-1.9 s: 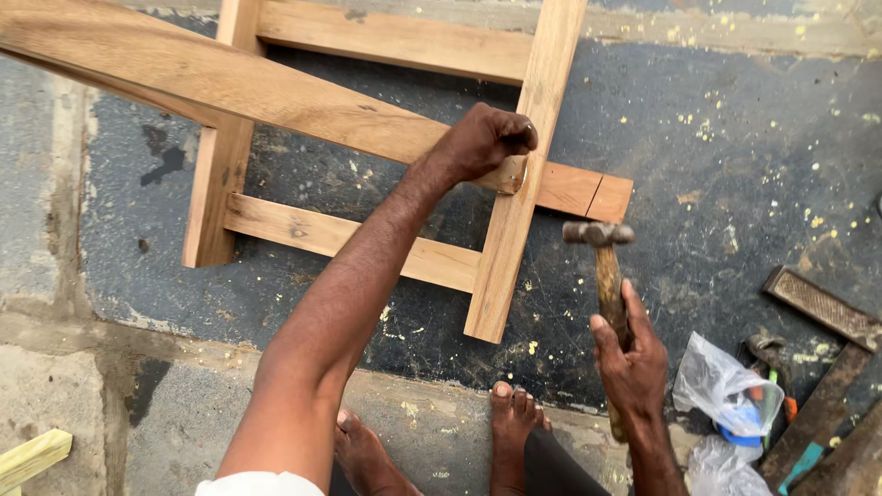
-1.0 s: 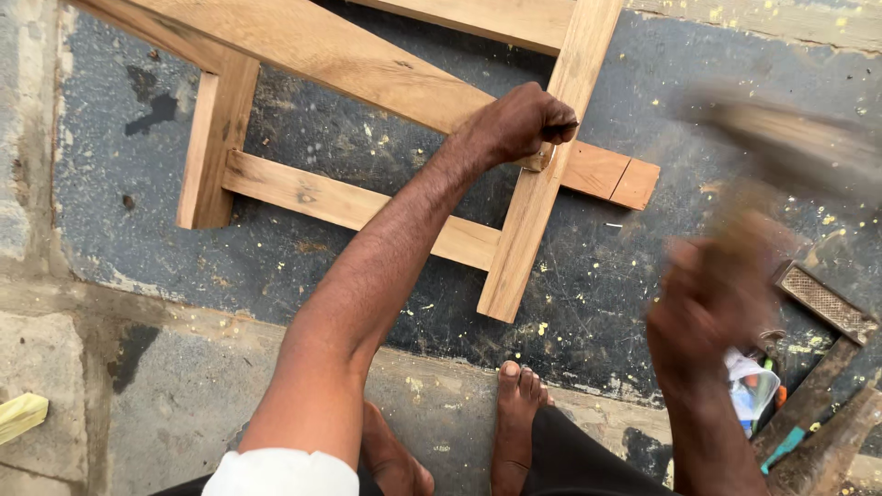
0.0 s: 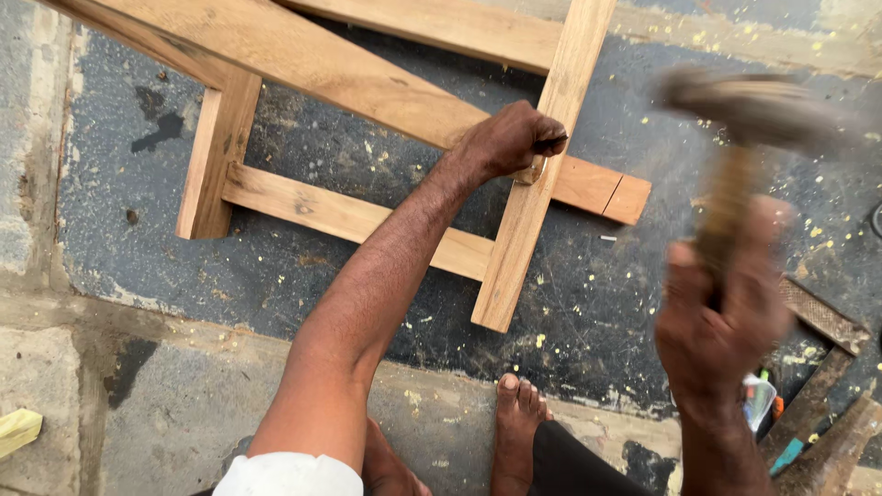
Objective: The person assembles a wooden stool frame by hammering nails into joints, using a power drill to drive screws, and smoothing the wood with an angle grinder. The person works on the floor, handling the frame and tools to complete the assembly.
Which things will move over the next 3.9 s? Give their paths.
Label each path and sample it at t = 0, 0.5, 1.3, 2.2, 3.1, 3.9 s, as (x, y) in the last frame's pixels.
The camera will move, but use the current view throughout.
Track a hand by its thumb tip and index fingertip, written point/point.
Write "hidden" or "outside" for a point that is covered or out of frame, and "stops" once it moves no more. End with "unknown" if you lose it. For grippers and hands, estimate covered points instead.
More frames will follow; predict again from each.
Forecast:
wooden-handled ball-peen hammer: (726, 207) (709, 256) (650, 239) (668, 243) (643, 319) (597, 358)
wooden stool frame: (386, 101) (386, 101) (386, 101) (386, 101) (386, 101) (441, 98)
small reddish wood block: (599, 189) (599, 189) (599, 189) (599, 189) (599, 189) (601, 225)
thin metal nail punch: (555, 141) (567, 106) (565, 159) (574, 152) (545, 89) (549, 96)
left hand: (546, 141)/(547, 153) (572, 123)/(576, 128) (566, 164)/(566, 166) (564, 157)/(562, 165) (549, 104)/(540, 111) (546, 102)/(522, 111)
right hand: (669, 240)/(759, 195) (682, 291)/(736, 239) (633, 262)/(677, 210) (642, 274)/(691, 219) (632, 329)/(655, 285) (604, 249)/(605, 215)

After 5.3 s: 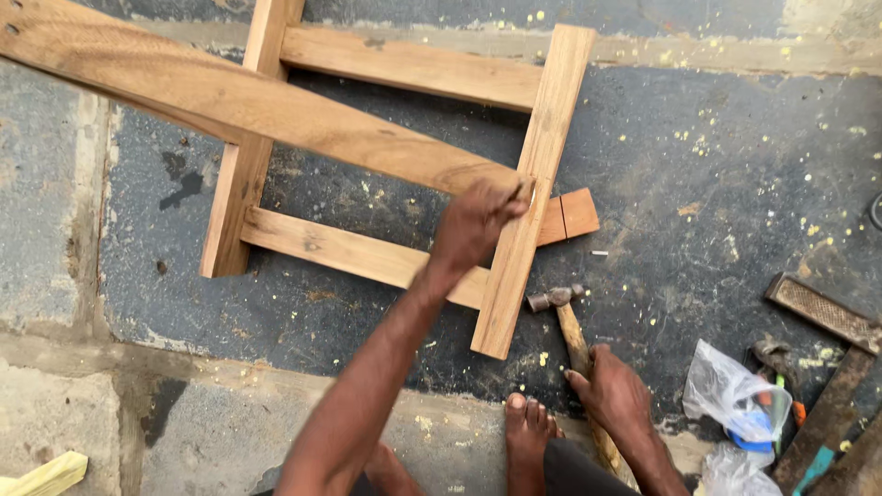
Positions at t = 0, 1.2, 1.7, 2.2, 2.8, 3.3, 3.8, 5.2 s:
wooden-handled ball-peen hammer: (580, 358) (591, 258) (610, 274) (600, 264) (625, 288) (598, 357) (575, 356) (575, 356)
small reddish wood block: (555, 219) (555, 219) (555, 219) (555, 219) (555, 219) (555, 219) (539, 224) (524, 216)
thin metal nail punch: (515, 193) (540, 189) (531, 182) (535, 193) (527, 158) (484, 101) (488, 120) (494, 113)
left hand: (519, 209)/(513, 204) (532, 184)/(539, 188) (534, 191)/(534, 184) (533, 189)/(538, 191) (529, 156)/(529, 160) (483, 113)/(470, 126) (475, 129)/(468, 144) (481, 122)/(473, 137)
right hand: (575, 368)/(595, 351) (599, 286)/(630, 226) (605, 298)/(646, 243) (605, 289)/(643, 234) (614, 304)/(660, 249) (597, 350)/(603, 317) (557, 205)/(537, 174) (540, 212)/(521, 185)

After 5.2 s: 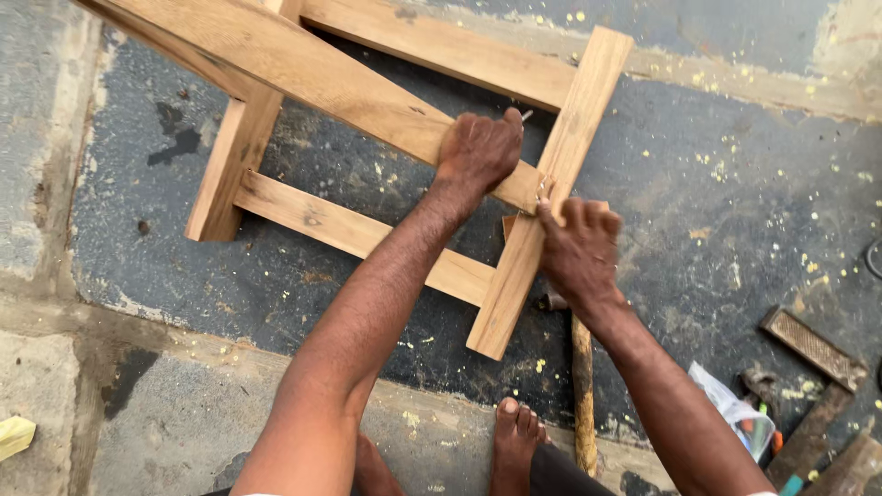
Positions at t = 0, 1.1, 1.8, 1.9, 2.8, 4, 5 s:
wooden stool frame: (397, 121) (396, 119) (393, 117) (391, 112) (397, 199) (403, 192) (446, 159)
small reddish wood block: (551, 227) (558, 235) (567, 227) (567, 227) (567, 227) (575, 246) (580, 235)
thin metal nail punch: (525, 117) (522, 116) (513, 104) (497, 108) (197, 191) (395, 67) hidden
left hand: (511, 125)/(500, 139) (508, 122)/(500, 132) (493, 112)/(488, 121) (437, 76)/(440, 65) (207, 202)/(181, 236) (384, 86)/(353, 98) (482, 96)/(472, 110)
right hand: (558, 224)/(543, 194) (563, 214)/(543, 182) (553, 256)/(570, 239) (540, 267)/(563, 255) (485, 337)/(506, 316) (544, 303)/(582, 261) (597, 290)/(622, 262)

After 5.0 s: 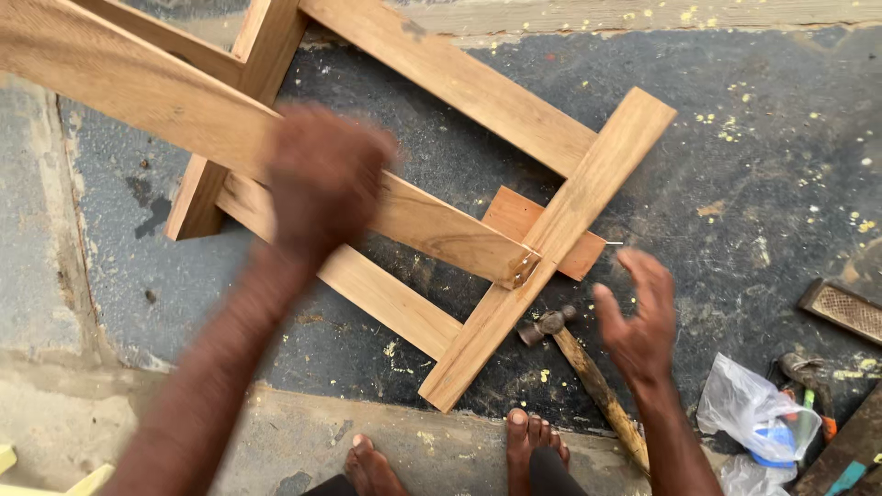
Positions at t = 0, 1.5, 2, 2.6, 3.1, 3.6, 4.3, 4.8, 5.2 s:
blue power drill: hidden outside outside outside (647, 249) (559, 225) (572, 224) stops
left hand: (391, 135)/(385, 152) (518, 280)/(518, 257) (475, 200)/(477, 184) (752, 452)/(806, 444) (571, 323)/(596, 203) (510, 292)/(530, 225) (517, 290)/(536, 212) (520, 288)/(536, 203) (521, 286)/(537, 203)
right hand: (597, 290)/(622, 256) outside unknown

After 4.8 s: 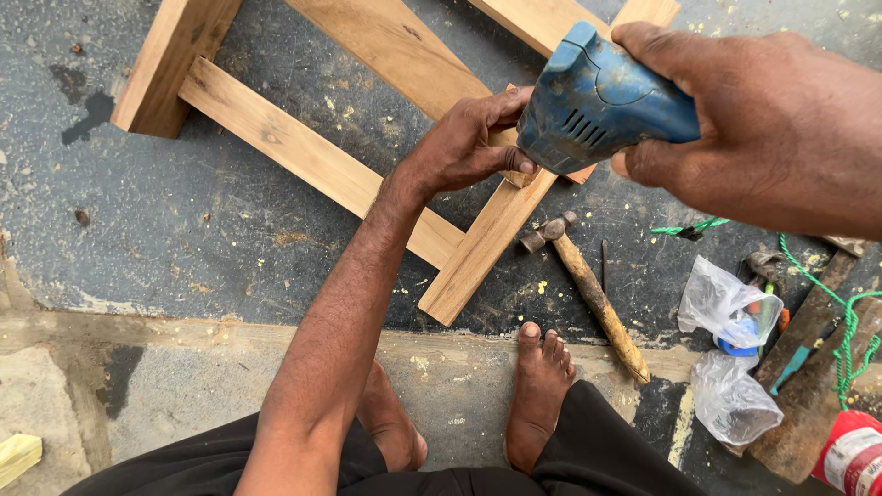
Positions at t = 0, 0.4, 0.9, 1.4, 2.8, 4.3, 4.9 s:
blue power drill: (595, 103) (599, 103) (587, 99) (581, 84) (633, 118) (640, 152) (724, 176)
left hand: (534, 177)/(550, 92) (534, 178)/(552, 92) (530, 182)/(552, 88) (501, 56)/(553, 82) (576, 86)/(600, 113) (601, 137)/(635, 111) (735, 195)/(708, 124)
right hand: (632, 166)/(624, 49) (635, 168)/(629, 58) (583, 159)/(576, 68) (530, 124)/(566, 53) (603, 174)/(651, 71) (611, 210)/(651, 102) (706, 234)/(753, 190)

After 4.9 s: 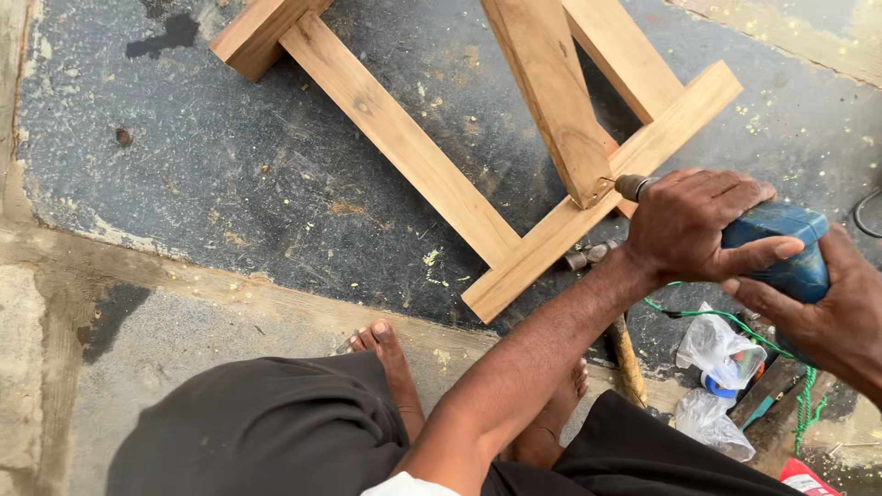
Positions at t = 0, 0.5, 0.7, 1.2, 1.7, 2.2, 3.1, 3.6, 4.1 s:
blue power drill: (765, 241) (757, 223) (734, 178) (683, 160) (681, 140) (684, 127) (684, 128) (685, 129) (678, 134)
left hand: (799, 255)/(767, 196) (772, 218)/(749, 169) (732, 176)/(721, 137) (653, 123)/(645, 152) (646, 95)/(661, 120) (648, 94)/(678, 106) (650, 93)/(678, 101) (647, 98)/(676, 98) (641, 105)/(671, 95)
right hand: (735, 286)/(776, 257) (727, 268)/(767, 223) (697, 239)/(743, 179) (658, 193)/(690, 165) (663, 168)/(677, 169) (660, 161)/(695, 143) (659, 161)/(694, 127) (661, 164)/(703, 149) (655, 170)/(687, 135)

